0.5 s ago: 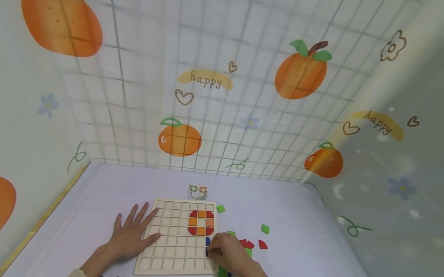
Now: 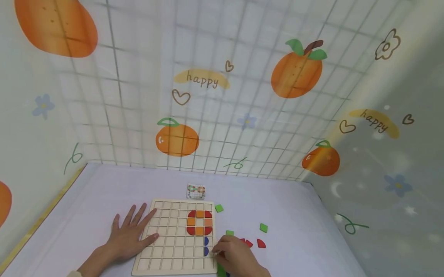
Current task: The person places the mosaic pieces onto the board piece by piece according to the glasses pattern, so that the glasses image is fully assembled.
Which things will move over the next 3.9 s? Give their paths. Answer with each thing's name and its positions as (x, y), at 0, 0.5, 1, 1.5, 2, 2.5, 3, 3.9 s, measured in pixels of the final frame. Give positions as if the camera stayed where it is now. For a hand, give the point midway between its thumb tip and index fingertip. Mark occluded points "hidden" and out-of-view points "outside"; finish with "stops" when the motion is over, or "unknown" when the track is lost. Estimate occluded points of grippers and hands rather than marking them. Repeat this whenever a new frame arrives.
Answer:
blue semicircle tile: hidden (230, 272) (231, 275) (205, 273) hidden hidden hidden hidden
right hand: (210, 255) (224, 276) (226, 276) (208, 272) outside outside outside (193, 269)

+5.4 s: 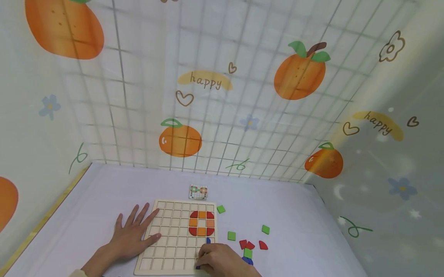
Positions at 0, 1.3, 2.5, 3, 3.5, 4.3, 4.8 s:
green square tile: (232, 235) (232, 235) (231, 235) (201, 219) (183, 224) stops
left hand: (159, 222) (159, 222) (159, 222) (159, 221) (158, 221) (156, 220) (150, 222)
right hand: (194, 267) (197, 265) (226, 234) (197, 219) (183, 223) (189, 215) (218, 210)

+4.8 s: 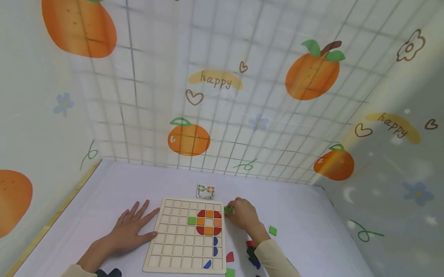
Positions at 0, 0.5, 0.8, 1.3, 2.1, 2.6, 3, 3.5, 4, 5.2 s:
green square tile: (228, 209) (215, 202) (183, 217) (182, 221) stops
red quarter-circle tile: (230, 257) (230, 257) hidden hidden (230, 255) (226, 241) (204, 205) (185, 211) stops
right hand: (225, 210) (212, 203) (183, 216) (186, 222) (222, 254) (223, 242) (200, 208) (184, 208) (183, 211) (219, 266)

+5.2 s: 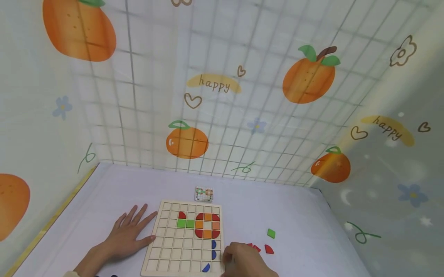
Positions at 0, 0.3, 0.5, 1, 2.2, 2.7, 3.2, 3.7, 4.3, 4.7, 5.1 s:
green square tile: hidden hidden hidden (204, 240) (173, 218) stops
red quarter-circle tile: (250, 245) (250, 245) (250, 245) hidden hidden hidden hidden (248, 247) (232, 220) (203, 197) (183, 200)
right hand: (217, 269) outside outside (202, 244) (172, 219) (190, 225) (233, 237) (245, 249) (227, 223) (200, 200) (178, 201)

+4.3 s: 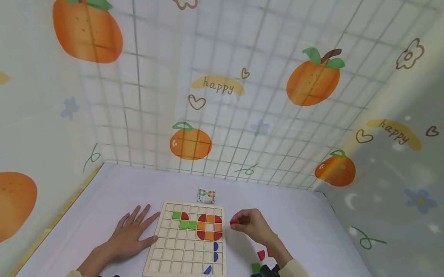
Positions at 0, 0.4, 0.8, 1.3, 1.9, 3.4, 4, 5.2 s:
red quarter-circle tile: (234, 222) (206, 198) (185, 200) (173, 204) (168, 215) stops
green square tile: (255, 268) (255, 268) (255, 268) (255, 268) (255, 268) (255, 268) (255, 268) (243, 268)
right hand: (229, 224) (202, 201) (181, 201) (170, 205) (167, 214) (234, 243) (260, 262) (241, 270)

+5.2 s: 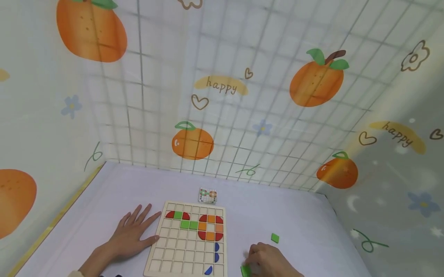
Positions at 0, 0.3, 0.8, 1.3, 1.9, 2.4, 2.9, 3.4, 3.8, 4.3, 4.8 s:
green square tile: (246, 270) (238, 257) (197, 227) (169, 221) stops
red quarter-circle tile: hidden hidden hidden (262, 261) (262, 261) (262, 261) (262, 261) (262, 262) (261, 262) (252, 260) (241, 252)
right hand: (242, 272) (237, 259) (199, 228) (174, 223) (165, 226) (172, 225) (194, 233) (248, 249) (260, 259) (252, 261) (237, 251)

